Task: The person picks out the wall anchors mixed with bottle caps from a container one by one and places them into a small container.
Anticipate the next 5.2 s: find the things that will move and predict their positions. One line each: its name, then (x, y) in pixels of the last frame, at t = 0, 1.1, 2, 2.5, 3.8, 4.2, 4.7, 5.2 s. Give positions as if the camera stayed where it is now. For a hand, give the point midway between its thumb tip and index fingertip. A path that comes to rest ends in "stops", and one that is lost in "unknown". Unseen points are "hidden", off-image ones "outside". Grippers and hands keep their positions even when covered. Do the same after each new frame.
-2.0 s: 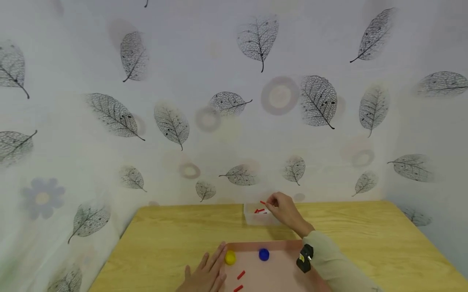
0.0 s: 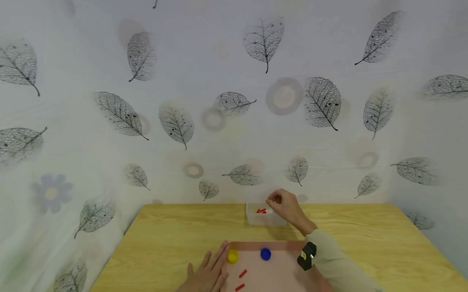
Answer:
red wall anchor: (240, 287) (240, 287) (240, 287) (240, 287) (239, 287) (240, 288) (240, 287) (251, 285)
right hand: (267, 202) (265, 230) (250, 265) (246, 279) (241, 289) (243, 288) (242, 287) (254, 289)

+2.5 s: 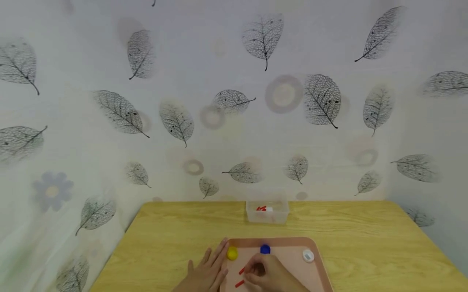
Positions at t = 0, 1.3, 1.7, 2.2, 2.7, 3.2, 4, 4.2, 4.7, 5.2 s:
red wall anchor: (240, 284) (239, 284) (240, 285) (240, 284) (251, 282) (264, 267) (275, 234) (275, 227) (279, 212) (277, 202)
right hand: (245, 276) (241, 285) (242, 285) (241, 284) (253, 285) (268, 269) (278, 237) (280, 230) (282, 214) (280, 205)

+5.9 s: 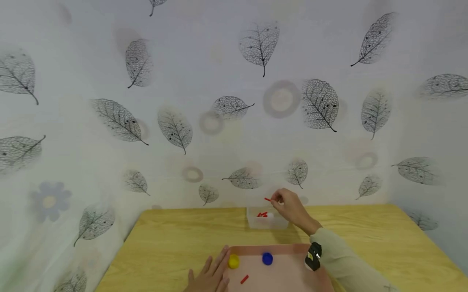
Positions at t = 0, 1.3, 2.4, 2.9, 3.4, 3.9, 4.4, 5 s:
red wall anchor: (268, 200) hidden (251, 212) stops
right hand: (271, 203) (267, 209) (268, 215) (266, 229) (257, 249) (247, 262) (247, 267) (245, 278)

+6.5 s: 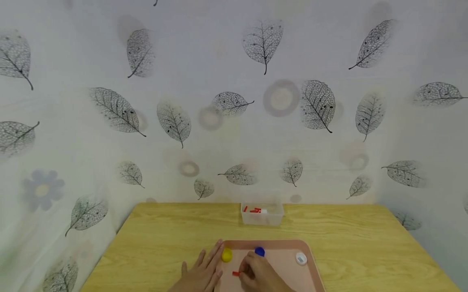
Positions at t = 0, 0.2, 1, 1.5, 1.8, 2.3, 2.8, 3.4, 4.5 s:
red wall anchor: (237, 274) (237, 273) (249, 253) (258, 248) (262, 240) (266, 228) (268, 214) (269, 206) (263, 204)
right hand: (238, 277) (239, 274) (252, 257) (261, 252) (266, 244) (271, 232) (272, 217) (273, 208) (266, 206)

